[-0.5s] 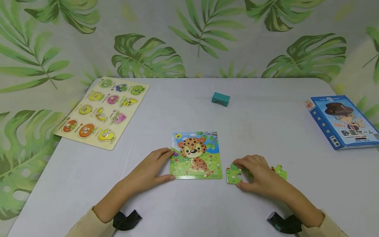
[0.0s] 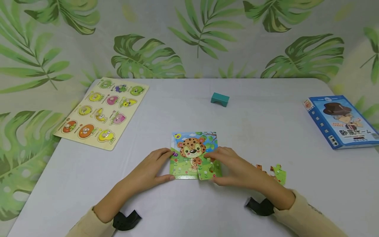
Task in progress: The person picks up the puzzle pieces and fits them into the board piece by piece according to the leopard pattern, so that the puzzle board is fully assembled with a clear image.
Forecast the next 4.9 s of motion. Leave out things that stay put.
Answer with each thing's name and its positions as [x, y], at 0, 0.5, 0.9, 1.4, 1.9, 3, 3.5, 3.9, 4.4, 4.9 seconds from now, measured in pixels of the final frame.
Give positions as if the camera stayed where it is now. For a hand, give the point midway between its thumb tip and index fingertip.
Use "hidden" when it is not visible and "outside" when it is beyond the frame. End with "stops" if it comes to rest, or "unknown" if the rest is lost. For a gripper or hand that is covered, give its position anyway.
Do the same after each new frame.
green grass puzzle piece: [206, 171] [185, 168] stops
leopard body puzzle piece: [258, 168] [258, 168] [258, 168] [258, 168] [258, 168] [258, 168] [258, 168] [256, 170] [251, 168] [212, 165]
right hand: [210, 168] [188, 164] [185, 164] [184, 164] [191, 162] [259, 162] [256, 167] [255, 170] [250, 168] [212, 165]

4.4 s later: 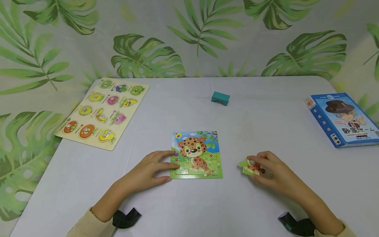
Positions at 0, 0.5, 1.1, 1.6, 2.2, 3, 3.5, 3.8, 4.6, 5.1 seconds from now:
leopard body puzzle piece: [252, 168] [212, 164] [197, 167] stops
green leopard tail puzzle piece: [279, 174] [279, 174] [279, 174] [279, 174] [279, 174] [279, 174] [279, 174] [279, 174] [280, 174] [255, 163]
left hand: [178, 172] [179, 172] [184, 174] stops
right hand: [251, 168] [212, 164] [197, 167] [196, 168] [203, 164] [261, 160] [285, 165] [282, 169] [280, 173] [255, 162]

